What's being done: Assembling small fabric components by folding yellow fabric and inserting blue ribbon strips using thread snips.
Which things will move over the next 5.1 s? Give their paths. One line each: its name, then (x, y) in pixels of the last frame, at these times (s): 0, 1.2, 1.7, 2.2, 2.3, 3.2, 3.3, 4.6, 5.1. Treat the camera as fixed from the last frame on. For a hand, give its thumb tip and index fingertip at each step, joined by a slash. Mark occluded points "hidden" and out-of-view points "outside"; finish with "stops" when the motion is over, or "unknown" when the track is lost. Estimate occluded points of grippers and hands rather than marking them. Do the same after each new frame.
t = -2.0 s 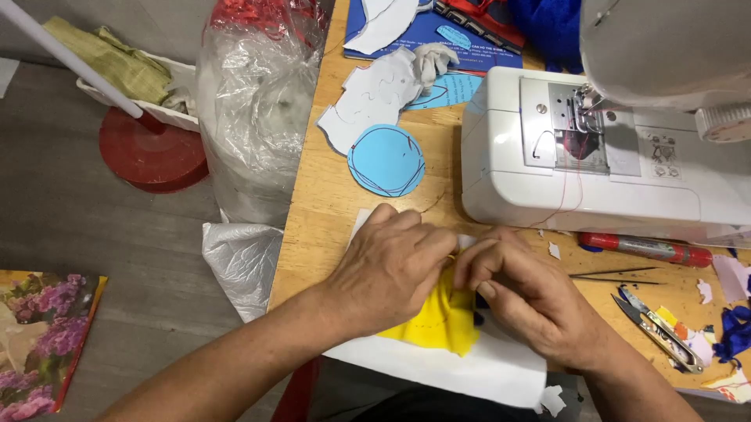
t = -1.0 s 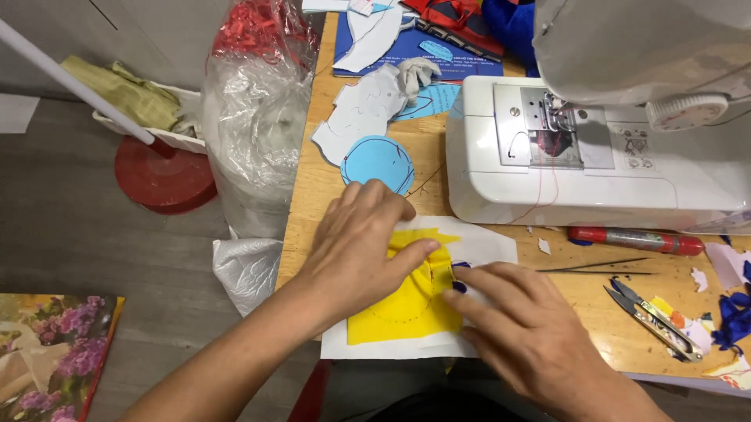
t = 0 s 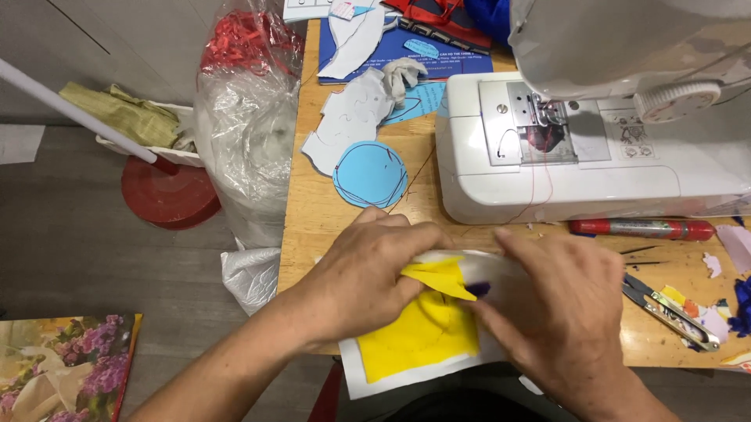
yellow fabric piece with sewn-on blue strip: (420, 322) hidden hidden (367, 298) (367, 298) (367, 297) (368, 291) (408, 282) (418, 292)
white calendar paper sheet: (434, 328) (401, 267) (399, 270) (412, 276) (413, 275) (434, 262) (434, 261) (479, 252) (479, 250)
left hand: (416, 280)/(442, 261) (393, 354)/(370, 339) (362, 347)/(367, 335) (385, 328)/(374, 326) (381, 327)/(368, 334) (393, 341)/(372, 337) (401, 342)/(376, 316) (446, 281)/(426, 260) (429, 271)/(434, 261)
right hand: (470, 297)/(501, 238) (428, 343)/(410, 314) (395, 417)/(405, 315) (423, 294)/(460, 308) (426, 293)/(462, 309) (437, 294)/(439, 281) (434, 298)/(429, 274) (470, 274)/(466, 249) (471, 279)/(470, 254)

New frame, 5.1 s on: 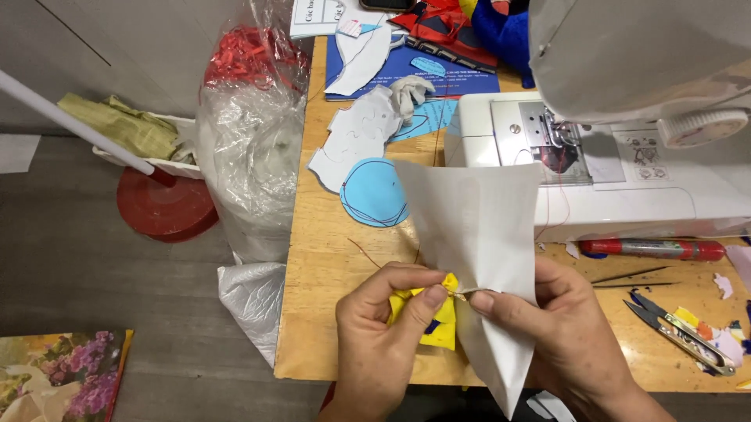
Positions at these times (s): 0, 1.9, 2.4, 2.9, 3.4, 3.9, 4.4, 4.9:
yellow fabric piece with sewn-on blue strip: (427, 312) (406, 279) (401, 301) (402, 307) (363, 305) (413, 312) (457, 343) (455, 334)
white calendar paper sheet: (487, 267) (645, 330) hidden hidden hidden hidden hidden hidden
left hand: (439, 290)/(443, 280) (386, 277)/(389, 241) (379, 284)/(376, 283) (369, 247)/(372, 239) (330, 249)/(335, 233) (410, 271)/(411, 253) (449, 309)/(458, 264) (445, 321)/(447, 311)
right hand: (479, 297)/(477, 271) (680, 378)/(670, 367) unknown

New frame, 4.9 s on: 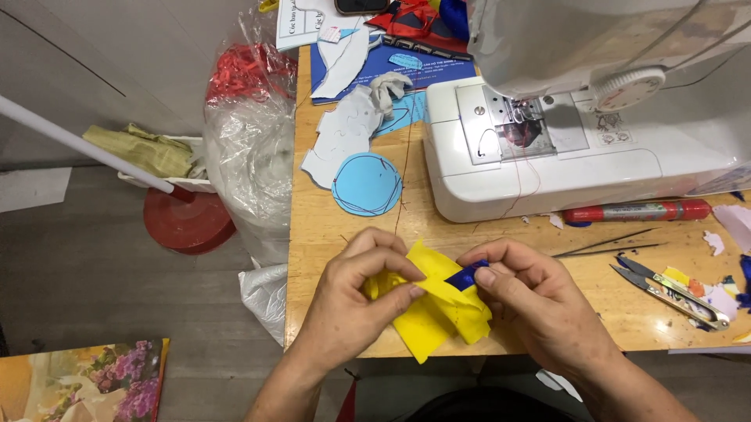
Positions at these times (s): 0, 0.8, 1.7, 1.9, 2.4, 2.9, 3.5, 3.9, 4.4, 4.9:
yellow fabric piece with sewn-on blue strip: (432, 301) (447, 285) (462, 260) (465, 269) (465, 305) (465, 315) (458, 318) (462, 313) (491, 318) (502, 329)
left hand: (419, 289)/(420, 279) (431, 284)/(432, 293) (473, 317)/(458, 315) (499, 383)/(494, 342) (455, 299)/(450, 269) (453, 302)/(439, 266) (448, 308)/(438, 257) (408, 291)/(425, 247) (488, 315)/(460, 259) (490, 326)/(503, 318)
right hand: (481, 272)/(463, 264) (485, 292)/(505, 289) (484, 279)/(484, 264) (495, 280)/(491, 268) (511, 293)/(488, 274) (525, 285)/(512, 251) (543, 289)/(518, 243) (512, 321)/(510, 241) (535, 305)/(526, 255) (543, 331)/(536, 275)

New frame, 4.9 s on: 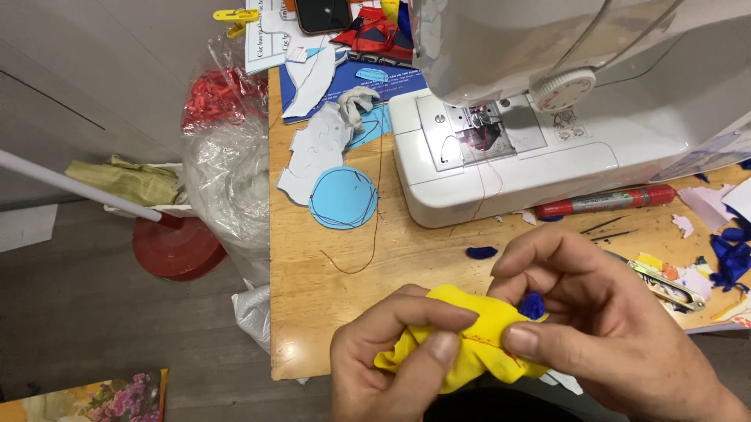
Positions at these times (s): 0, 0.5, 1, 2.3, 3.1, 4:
yellow fabric piece with sewn-on blue strip: (469, 338) (467, 332) (443, 306) (493, 282) (501, 284) (502, 290)
metal thread snips: (663, 285) (663, 285) (663, 285) (567, 307) hidden (571, 315)
left hand: (456, 335)/(468, 326) (494, 347)/(485, 310) (453, 302)/(442, 287) (526, 287)/(523, 247) (533, 289)/(526, 250) (535, 293)/(528, 253)
right hand: (509, 336)/(500, 280) (559, 309)/(553, 301) (578, 315)/(583, 303) (576, 337)/(536, 272) unknown

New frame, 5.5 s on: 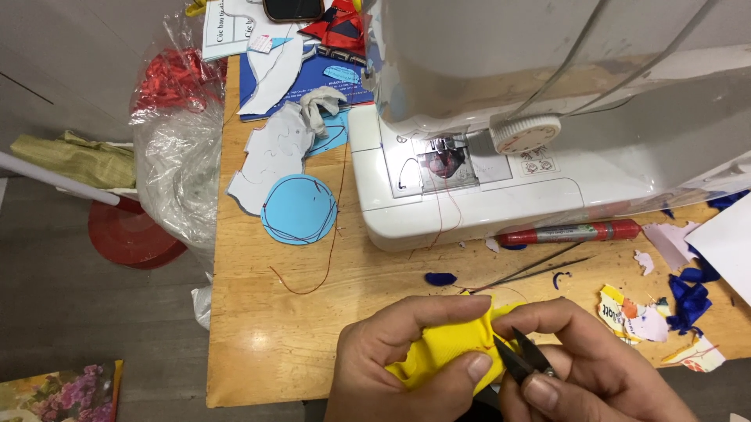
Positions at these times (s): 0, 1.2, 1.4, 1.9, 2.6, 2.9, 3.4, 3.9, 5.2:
yellow fabric piece with sewn-on blue strip: (453, 346) (531, 351) (504, 342) (468, 344) (460, 333) (471, 363) (472, 354) (475, 351) (478, 349)
metal thread snips: (524, 360) hidden hidden outside (679, 330) (582, 367) (541, 393) (537, 385) outside
left hand: (484, 361)/(487, 307) (500, 379)/(504, 385) (493, 388)/(494, 389) (504, 391)/(485, 403) (472, 376)/(473, 390) (483, 384)/(484, 394) (492, 395)/(488, 396) (498, 394)/(491, 393) (504, 387)/(506, 398)
right hand: (533, 383)/(496, 330) (545, 389)/(565, 406) (584, 392)/(605, 360) (536, 360)/(524, 363) (626, 321)/(615, 336) (577, 387)/(537, 312) (536, 407)/(527, 351) (520, 394)/(527, 347) outside/(518, 375)

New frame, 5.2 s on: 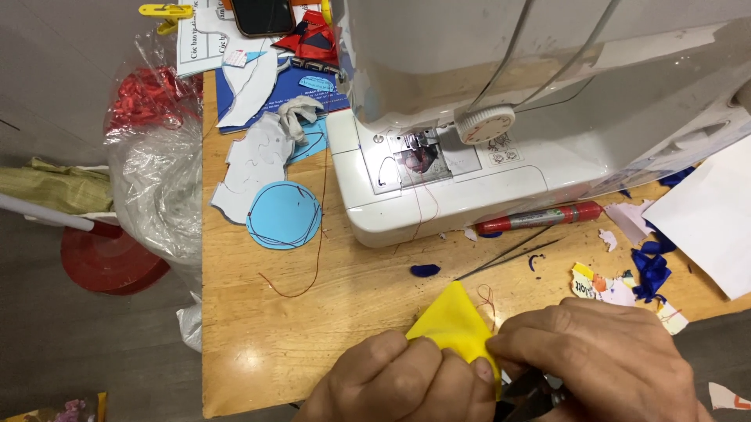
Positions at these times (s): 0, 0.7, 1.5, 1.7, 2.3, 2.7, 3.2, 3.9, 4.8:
yellow fabric piece with sewn-on blue strip: (455, 328) (461, 328) (418, 346) (416, 337) (415, 348) (426, 354) (432, 347) (435, 305) (430, 315)
metal thread snips: (528, 396) (552, 372) (513, 304) (486, 312) (459, 292) (455, 292) (462, 281) (491, 257) (488, 277)
left hand: (481, 361)/(483, 370) (472, 348)/(477, 366) (413, 322)/(434, 302) (414, 329)/(434, 321) (403, 315)/(395, 314) (420, 319)/(413, 322) (423, 315)/(420, 310) (427, 371)/(435, 370) (417, 332)/(426, 332)
right hand: (521, 396)/(493, 349) (512, 351)/(497, 333) (471, 322)/(467, 324) (442, 347)/(431, 310) (430, 316)/(425, 320) (436, 312)/(427, 310) (433, 300)/(435, 310) (457, 263)/(453, 277) (449, 287)/(460, 291)

